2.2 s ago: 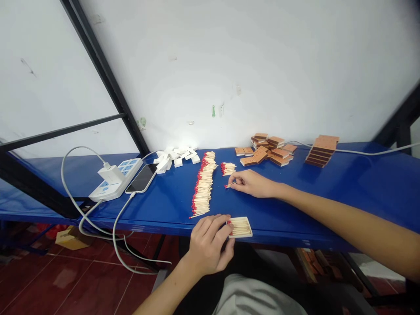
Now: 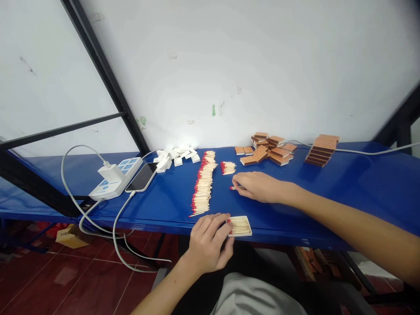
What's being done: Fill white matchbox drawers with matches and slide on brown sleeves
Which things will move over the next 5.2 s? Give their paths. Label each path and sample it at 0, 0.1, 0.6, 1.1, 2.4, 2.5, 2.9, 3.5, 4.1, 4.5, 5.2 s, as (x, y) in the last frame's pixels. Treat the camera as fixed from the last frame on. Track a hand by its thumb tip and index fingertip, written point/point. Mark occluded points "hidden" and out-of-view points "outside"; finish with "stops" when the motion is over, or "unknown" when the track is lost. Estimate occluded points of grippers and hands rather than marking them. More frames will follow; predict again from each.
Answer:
small bunch of red-tipped matches: (234, 188) (234, 188) (234, 189) (233, 193) (234, 215) (234, 216) (233, 216) (235, 219) stops
left hand: (228, 237)/(235, 226) (228, 237)/(235, 226) (228, 237)/(234, 227) (228, 235)/(232, 222) (229, 233)/(234, 218) (229, 233)/(233, 219) (228, 232)/(234, 224) (229, 232)/(233, 216) (229, 232)/(234, 222) stops
right hand: (236, 188)/(240, 190) (237, 188)/(239, 190) (237, 190)/(240, 192) (236, 197)/(239, 198) (239, 220)/(231, 217) (239, 219)/(231, 216) (239, 219)/(238, 216) (241, 224)/(238, 221) (240, 223)/(238, 221) (239, 224)/(238, 220) (241, 227)/(240, 222)

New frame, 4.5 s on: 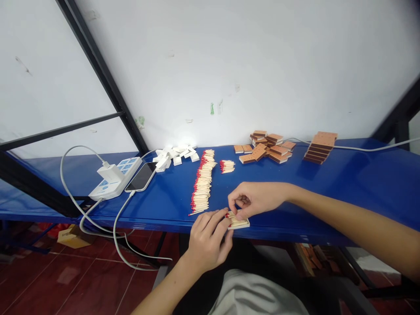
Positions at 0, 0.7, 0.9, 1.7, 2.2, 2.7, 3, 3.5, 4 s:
white matchbox drawer with matches: (238, 221) (239, 221) (238, 218) (238, 218) (234, 217) stops
brown matchbox sleeve: (259, 152) (259, 152) (259, 152) (249, 162) (245, 198) (243, 206) (240, 203) stops
right hand: (238, 222)/(237, 217) (240, 224)/(240, 220) (234, 203)/(236, 201) (246, 168)/(245, 165) (238, 191)/(244, 199) (234, 198)/(239, 205) (228, 195)/(234, 203) stops

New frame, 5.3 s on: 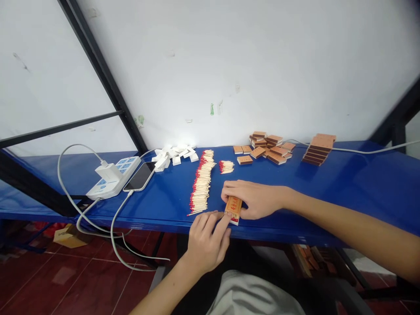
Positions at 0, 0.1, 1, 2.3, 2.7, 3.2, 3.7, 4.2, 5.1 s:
white matchbox drawer with matches: (232, 218) (232, 223) (232, 227) hidden hidden hidden hidden hidden hidden
brown matchbox sleeve: (233, 208) (233, 211) (233, 216) (236, 208) (292, 175) (311, 162) stops
empty white matchbox drawer: hidden hidden hidden hidden hidden hidden (188, 155) (189, 160) (208, 186)
left hand: (227, 229)/(232, 214) (225, 227)/(230, 213) (224, 227)/(230, 214) (225, 228)/(231, 214) (226, 228)/(231, 213) (230, 233)/(234, 215) (191, 154)/(191, 159) (193, 160)/(192, 159) (198, 182)/(195, 194)
right hand: (237, 212)/(231, 207) (237, 219)/(229, 213) (236, 225)/(229, 218) (245, 214)/(231, 207) (299, 178)/(293, 173) (309, 169)/(308, 167) (253, 168)/(247, 165) (252, 170)/(245, 167) (231, 171)/(226, 166)

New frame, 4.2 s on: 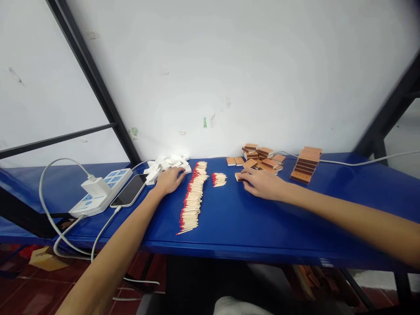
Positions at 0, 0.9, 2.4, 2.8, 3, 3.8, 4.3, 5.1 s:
empty white matchbox drawer: (182, 172) (197, 203) (225, 228) stops
left hand: (185, 173)/(185, 171) (186, 200)/(184, 212) (219, 243)/(226, 234) (215, 249)/(219, 253) (219, 258)/(222, 265) (219, 251)/(225, 250) stops
right hand: (244, 183)/(238, 180) (224, 185)/(218, 179) (224, 191)/(221, 190) (225, 191)/(219, 188) stops

